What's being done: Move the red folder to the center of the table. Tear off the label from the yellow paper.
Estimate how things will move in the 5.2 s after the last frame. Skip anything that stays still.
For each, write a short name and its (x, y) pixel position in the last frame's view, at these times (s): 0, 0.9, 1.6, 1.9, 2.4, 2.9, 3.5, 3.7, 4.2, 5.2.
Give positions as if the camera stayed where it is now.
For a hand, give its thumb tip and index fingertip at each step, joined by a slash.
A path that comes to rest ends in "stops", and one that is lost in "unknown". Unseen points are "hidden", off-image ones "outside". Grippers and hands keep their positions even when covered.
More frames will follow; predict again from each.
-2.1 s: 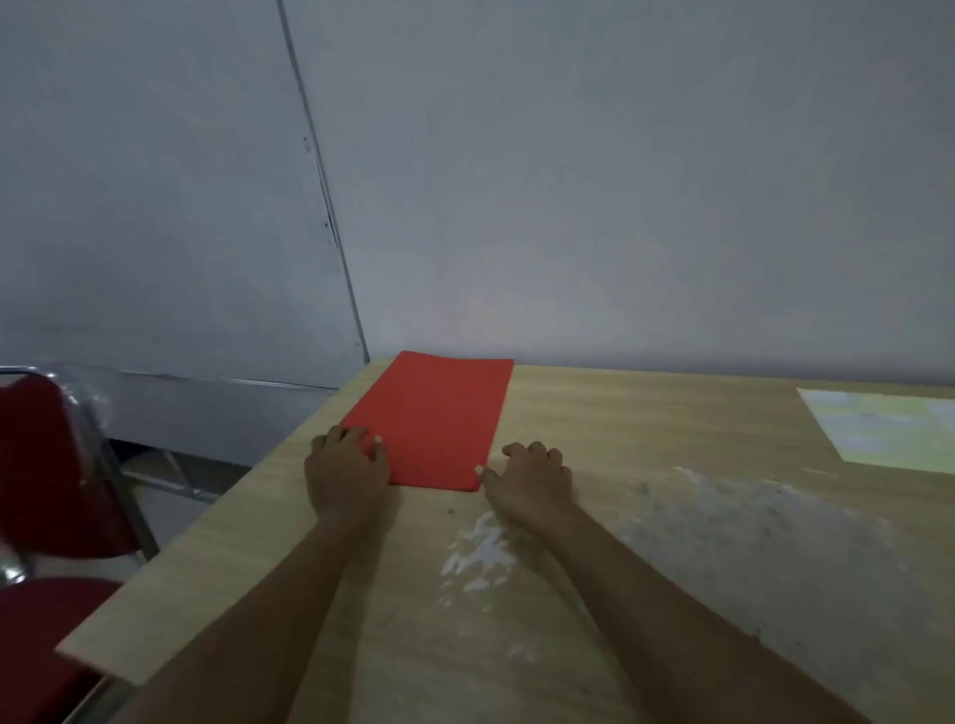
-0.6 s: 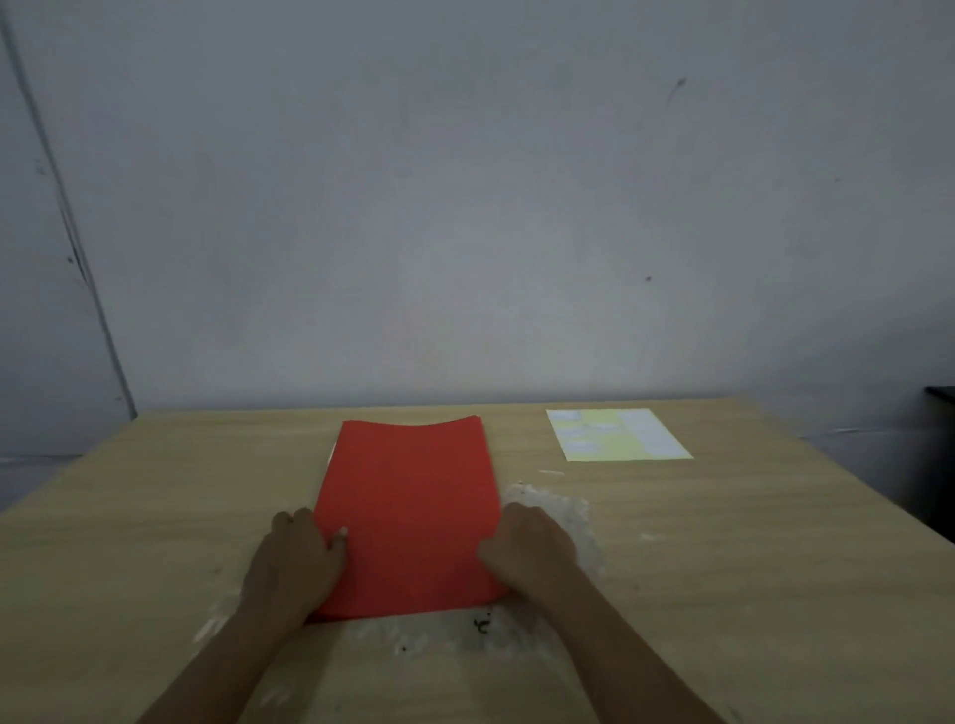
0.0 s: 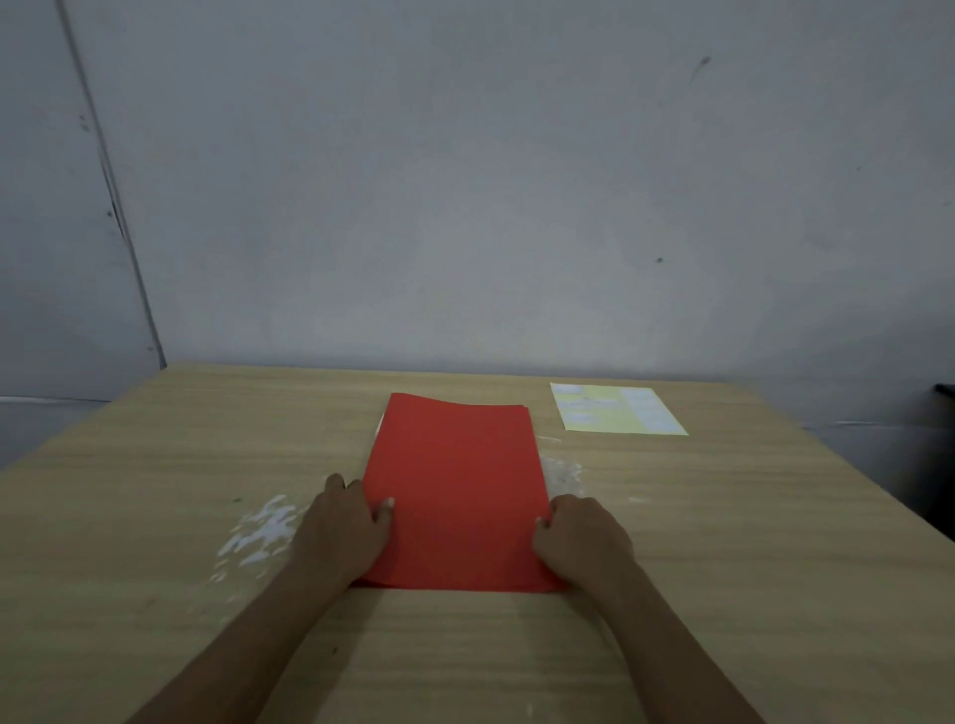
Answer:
yellow label sheet: (615, 409) (615, 409) (615, 409) (615, 409) (611, 420) (625, 468) (629, 485) (630, 483) (632, 484) (646, 486)
small white label: (606, 402) (606, 402) (606, 402) (606, 402) (606, 402) (606, 402) (606, 402) (623, 477) (624, 477) (535, 427)
left hand: (389, 493)/(364, 498) (391, 496)/(358, 493) (539, 429)/(529, 412) (582, 402)/(572, 384) (597, 422)/(582, 404) (615, 475)/(595, 445) (618, 493)/(598, 460) (617, 492)/(599, 460) (618, 491)/(598, 458) (524, 404)/(517, 411)
right hand: (541, 514)/(551, 521) (538, 518)/(563, 533) (617, 436)/(624, 428) (621, 416)/(628, 396) (626, 427)/(639, 408) (644, 481)/(657, 453) (645, 466)/(649, 455) (645, 461)/(649, 457) (654, 460)/(650, 460) (560, 418)/(554, 413)

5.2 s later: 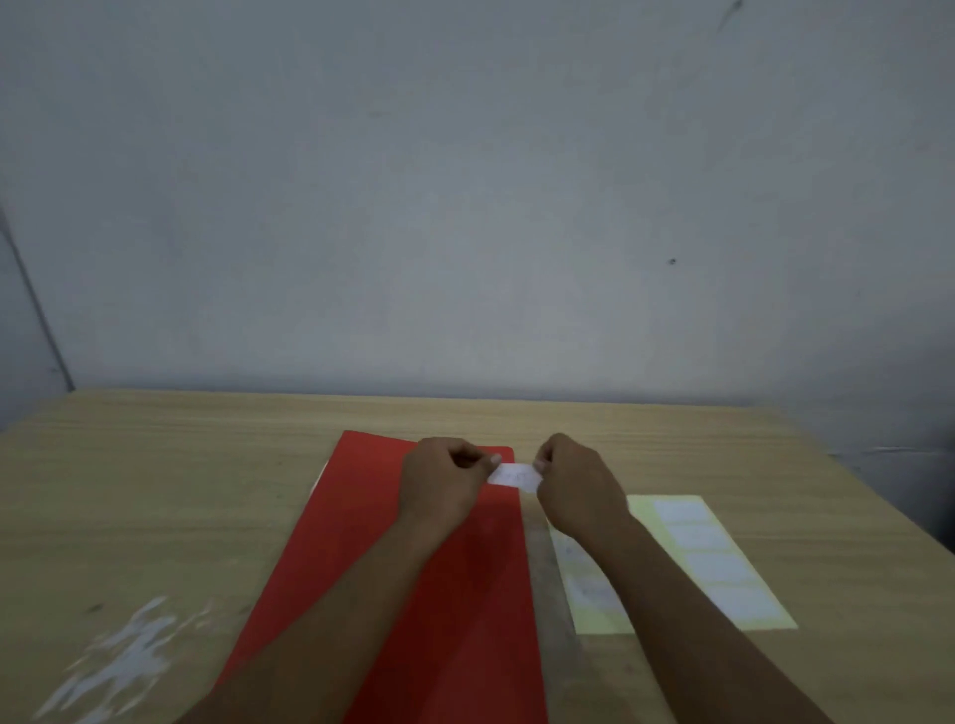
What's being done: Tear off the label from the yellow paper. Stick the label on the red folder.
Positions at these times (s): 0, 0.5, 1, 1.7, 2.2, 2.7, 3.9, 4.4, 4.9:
small white label: (515, 476) (480, 466) stops
left hand: (498, 456)/(490, 463) (468, 456)/(461, 454) (467, 457)/(464, 452) (470, 481)/(472, 456) (471, 484)/(469, 459) (471, 486)/(453, 454) (445, 474)/(438, 466) (327, 546)/(329, 506) (463, 498)/(461, 465)
right hand: (546, 471)/(538, 462) (502, 452)/(504, 455) (500, 452)/(505, 450) (485, 481)/(499, 452) (488, 485)/(490, 459) (491, 487)/(492, 457) (497, 493)/(497, 474) (483, 550)/(498, 520) (488, 492)/(500, 458)

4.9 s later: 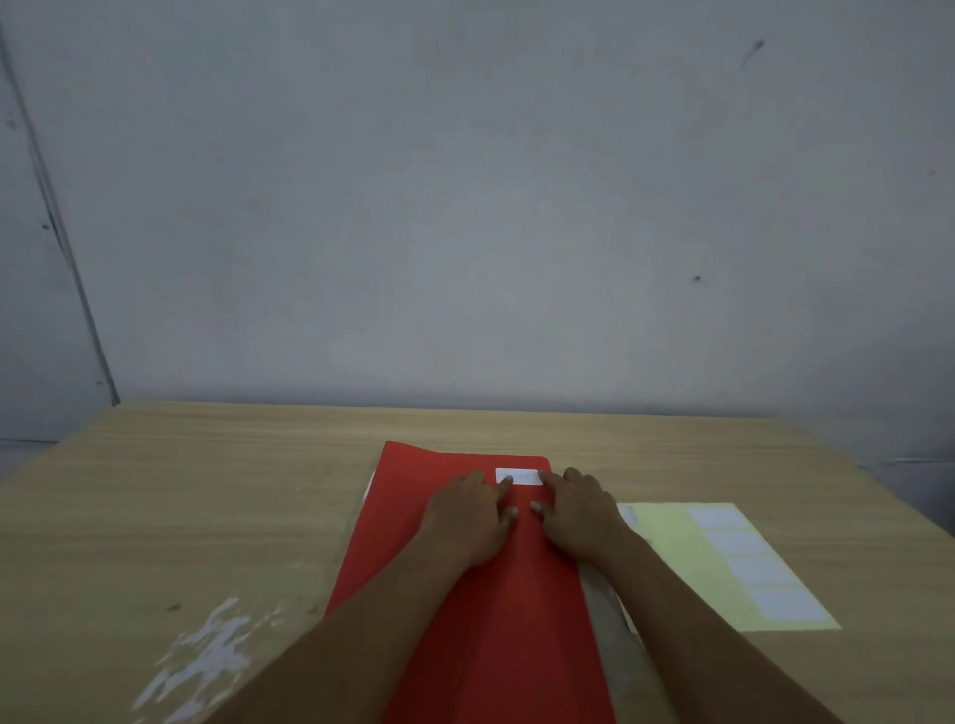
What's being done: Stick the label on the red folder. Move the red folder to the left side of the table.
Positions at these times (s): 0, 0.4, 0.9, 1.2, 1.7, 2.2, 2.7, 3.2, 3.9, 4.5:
red folder: (466, 567) (466, 567) (466, 567) (466, 567) (466, 567) (466, 567) (465, 567) (416, 557) (266, 499) (261, 497)
small white label: (519, 476) (519, 475) (522, 476) (520, 476) (520, 477) (327, 422) stops
left hand: (514, 507)/(507, 475) (520, 509)/(508, 471) (521, 510)/(501, 463) (521, 510)/(503, 459) (522, 509)/(493, 461) (434, 494)/(421, 465) (368, 541)/(347, 558) (312, 534)/(295, 548) (155, 475)/(151, 473) (148, 468)/(143, 468)
right hand: (533, 502)/(541, 469) (535, 502)/(539, 463) (535, 503)/(539, 461) (532, 503)/(536, 462) (532, 503)/(543, 468) (548, 545)/(572, 543) (544, 565)/(582, 558) (499, 546)/(524, 525) (327, 483)/(335, 462) (323, 474)/(331, 465)

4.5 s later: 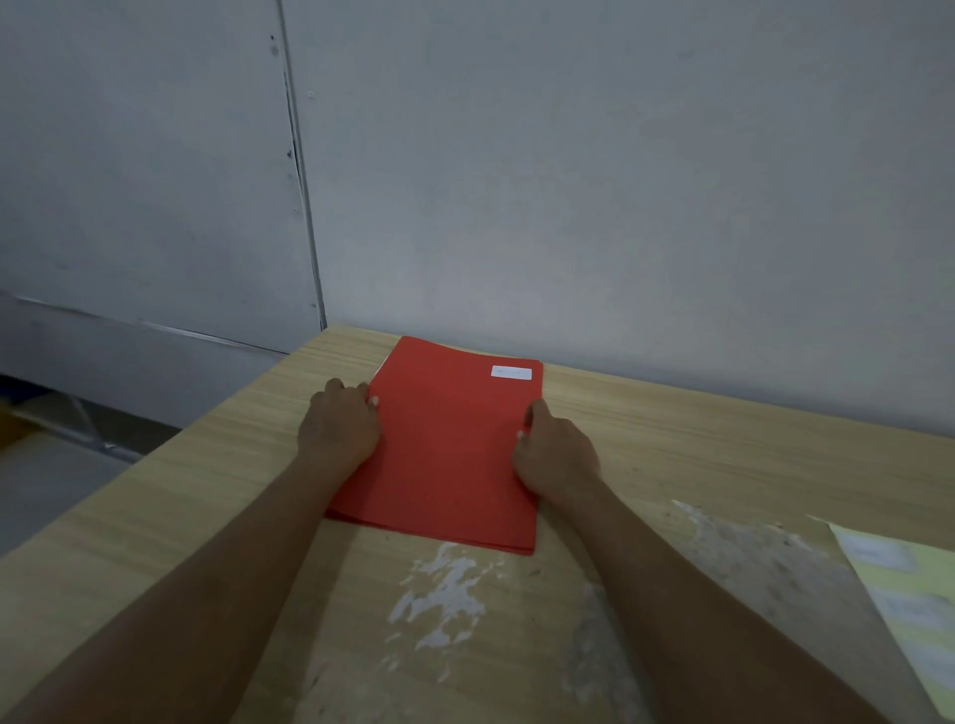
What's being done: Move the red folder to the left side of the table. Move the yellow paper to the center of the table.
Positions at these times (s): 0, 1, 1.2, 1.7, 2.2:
red folder: (451, 437) (426, 431) stops
yellow label sheet: (918, 600) (918, 600) (947, 607) (846, 517) (807, 456)
left hand: (371, 394)/(362, 392) (919, 646)/(878, 586) outside/(916, 602) (870, 548)/(827, 510) (821, 468)/(786, 437)
right hand: (524, 431)/(530, 422) outside outside (924, 558)/(914, 517) (858, 476)/(857, 448)

